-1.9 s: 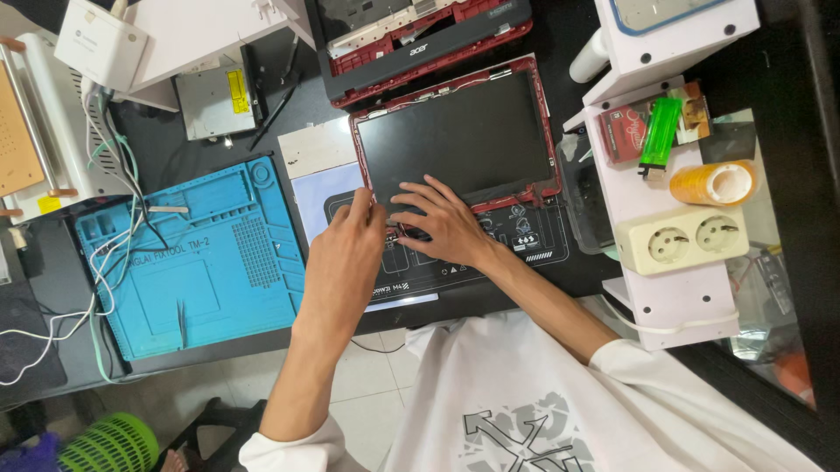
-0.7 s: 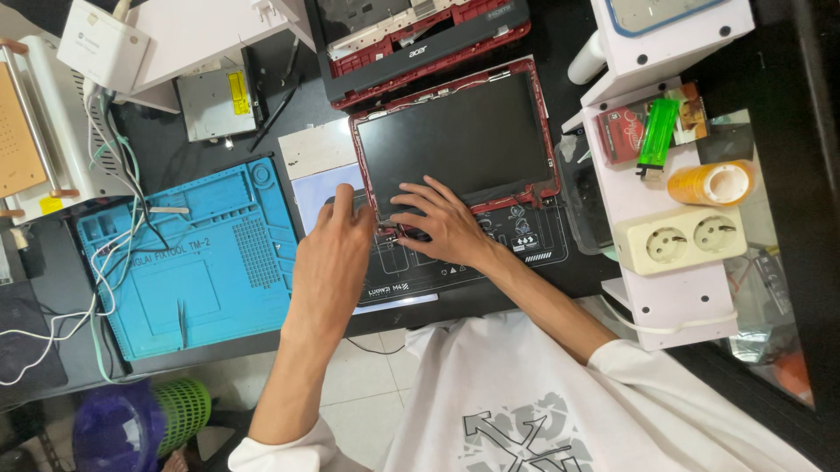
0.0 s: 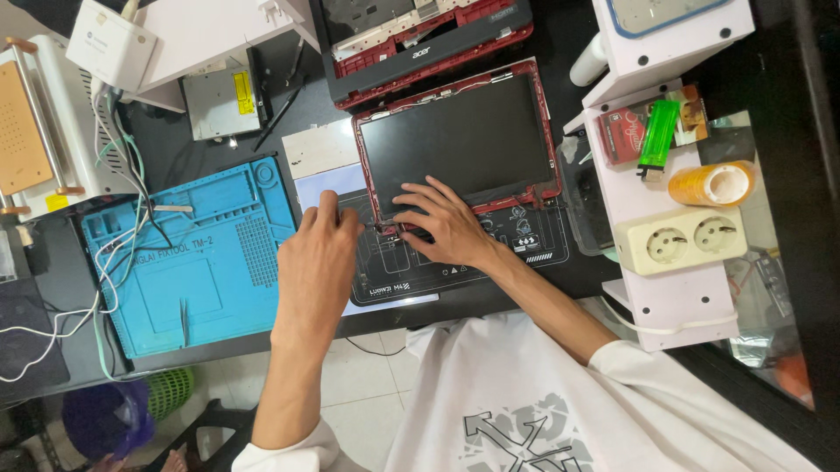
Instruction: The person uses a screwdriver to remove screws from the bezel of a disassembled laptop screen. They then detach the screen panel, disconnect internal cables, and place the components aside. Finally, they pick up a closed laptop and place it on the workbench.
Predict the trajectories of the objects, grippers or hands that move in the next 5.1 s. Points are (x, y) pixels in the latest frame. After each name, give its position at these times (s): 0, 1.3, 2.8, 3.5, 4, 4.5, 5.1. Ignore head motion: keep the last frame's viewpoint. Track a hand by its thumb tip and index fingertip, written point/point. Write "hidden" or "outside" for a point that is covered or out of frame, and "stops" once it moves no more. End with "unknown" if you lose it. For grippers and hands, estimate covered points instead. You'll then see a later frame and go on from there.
thin black screwdriver: (361, 226) (341, 232) (346, 233) (351, 234) (350, 233) (347, 234) (343, 235)
left hand: (352, 233)/(343, 231) (334, 230)/(322, 237) (340, 239)/(331, 232) (339, 240)/(335, 228) (339, 231)/(326, 237) (337, 240)/(328, 234) (332, 238)/(321, 242)

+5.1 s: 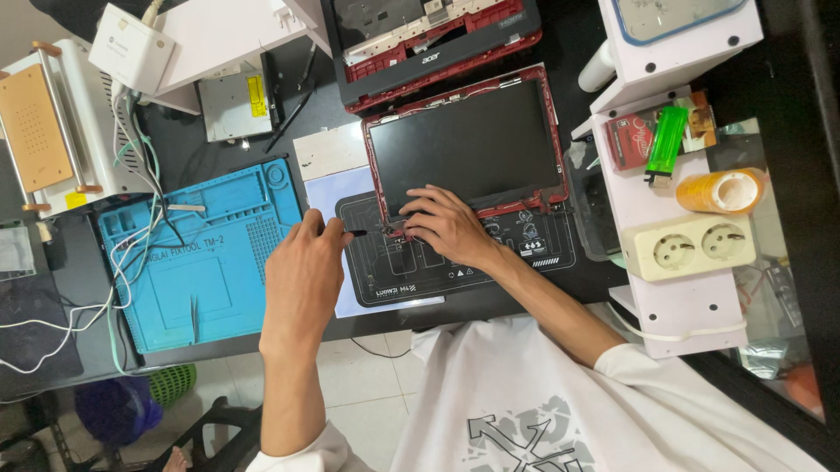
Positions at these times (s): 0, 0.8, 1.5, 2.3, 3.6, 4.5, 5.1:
thin black screwdriver: (356, 233) (352, 229) (349, 225) (363, 217) (349, 220) (346, 227) (384, 229)
left hand: (345, 236)/(335, 240) (343, 232)/(335, 238) (341, 230)/(333, 233) (357, 214)/(341, 218) (343, 225)/(334, 219) (332, 231)/(323, 241) (365, 255)/(360, 249)
right hand: (409, 234)/(409, 229) (403, 238)/(395, 199) (409, 253)/(401, 229) (406, 250)/(401, 229) (407, 257)/(401, 232) (417, 227)/(409, 198) (412, 258)/(409, 232)

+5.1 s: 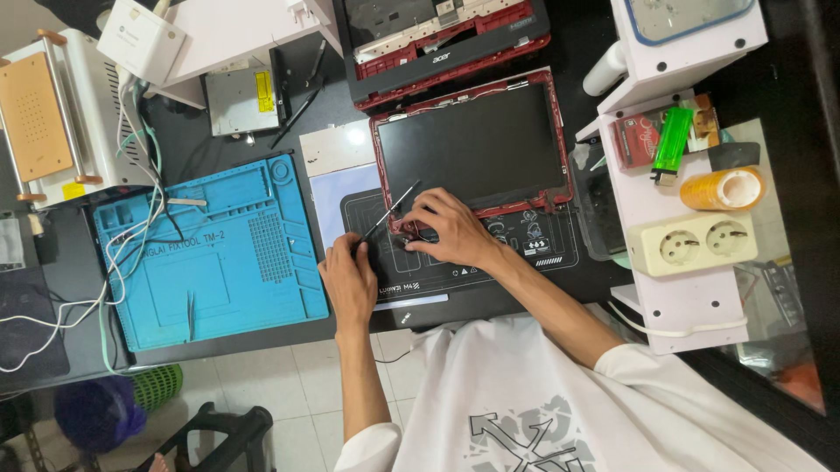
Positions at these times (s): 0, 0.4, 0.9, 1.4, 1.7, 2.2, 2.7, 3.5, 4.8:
thin black screwdriver: (382, 220) (377, 215) (395, 218) (406, 221) (396, 222) (393, 225) (344, 205) (331, 192) (317, 189)
laptop screen in red lid: (470, 149) (470, 149) (470, 149) (470, 149) (470, 149) (470, 149) (470, 149) (461, 152) (451, 153)
small metal hinge bracket: (400, 227) (400, 227) (404, 223) (411, 216) (409, 217) (411, 216) (338, 170) (336, 99) (336, 99)
left hand: (362, 246)/(358, 240) (366, 246)/(361, 240) (378, 244)/(392, 248) (387, 248)/(399, 252) (388, 245)/(400, 254) (407, 242)/(408, 243) (362, 213)/(367, 214) (345, 197)/(364, 195) (331, 196)/(355, 198)
right hand: (410, 250)/(408, 223) (411, 240)/(416, 231) (415, 218)/(415, 215) (418, 214)/(418, 214) (420, 217)/(420, 213) (423, 221)/(412, 208) (436, 220)/(425, 195) (563, 184)/(569, 157) (551, 184)/(557, 161)

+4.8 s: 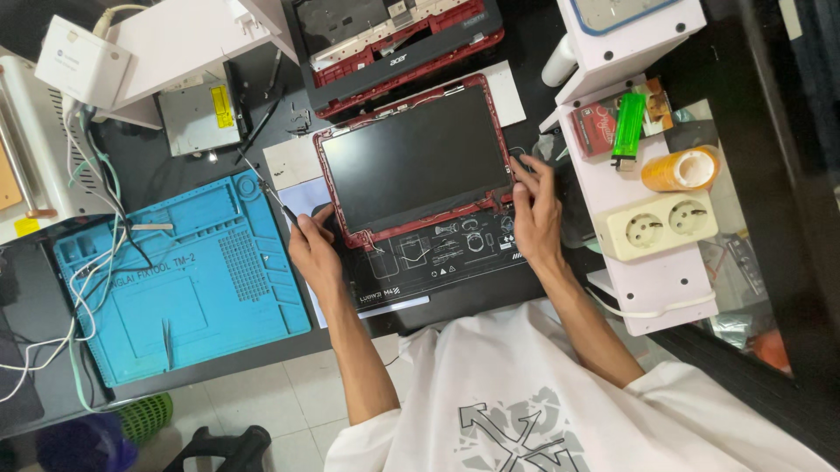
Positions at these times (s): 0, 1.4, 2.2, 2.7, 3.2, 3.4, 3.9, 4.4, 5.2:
thin black screwdriver: (286, 210) (488, 159) (512, 158) hidden hidden hidden hidden hidden (518, 152)
laptop screen in red lid: (415, 163) (475, 132) stops
left hand: (301, 215)/(327, 214) (481, 165)/(476, 159) (487, 165)/(499, 149) (508, 152)/(516, 144) (525, 158)/(529, 152) (533, 155)/(532, 150) (519, 142)/(521, 134) (525, 146)/(525, 146) (488, 154)/(496, 146)
right hand: (521, 182)/(524, 159) (501, 205)/(518, 188) (500, 207)/(517, 188) (500, 206)/(516, 190) (504, 205)/(515, 192) (503, 205)/(515, 192) (502, 206)/(514, 191) (503, 206)/(517, 188) (527, 193)/(537, 174)

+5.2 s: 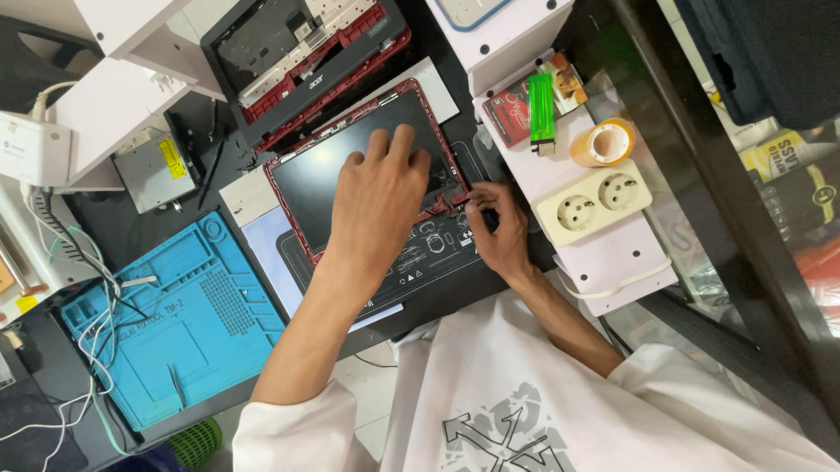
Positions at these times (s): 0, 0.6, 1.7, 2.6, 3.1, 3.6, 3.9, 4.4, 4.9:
thin black screwdriver: (430, 176) (396, 192) (403, 181) hidden hidden hidden hidden hidden hidden
left hand: (402, 183)/(406, 174) (388, 193)/(380, 190) (393, 183)/(382, 188) (433, 177)/(436, 181) (437, 153)/(433, 150) (439, 151)/(439, 149) (431, 159)/(429, 158) stops
right hand: (470, 205)/(477, 184) (473, 202)/(475, 197) (459, 227)/(457, 207) (460, 218)/(458, 205) (459, 217)/(461, 202) (462, 216)/(461, 201) (463, 218)/(464, 202) (470, 218)/(467, 202) (476, 210)/(471, 197)

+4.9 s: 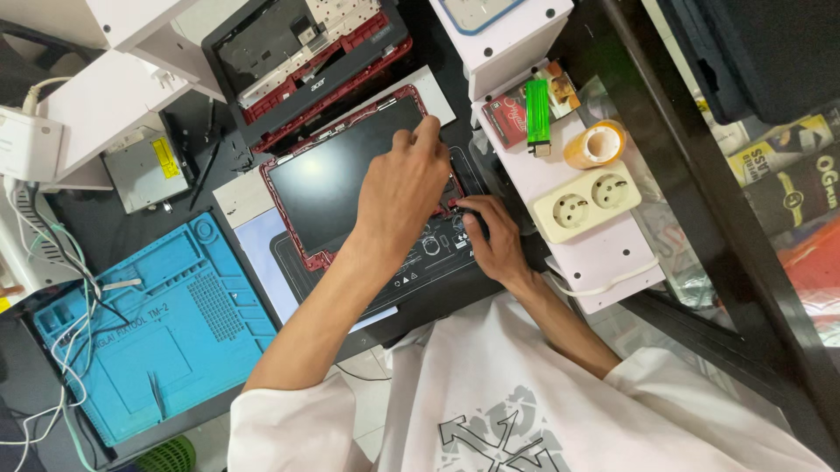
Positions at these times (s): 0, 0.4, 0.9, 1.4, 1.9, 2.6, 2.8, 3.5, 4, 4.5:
thin black screwdriver: hidden (411, 195) (396, 212) (401, 207) (406, 205) (443, 195) hidden hidden hidden hidden
left hand: (422, 162)/(422, 157) (403, 196)/(390, 194) (390, 214)/(377, 213) (392, 210)/(377, 213) (396, 208)/(387, 205) (415, 212)/(417, 208) (409, 212)/(413, 206) (431, 201)/(433, 192) (423, 200)/(420, 198) (423, 197)/(422, 188)

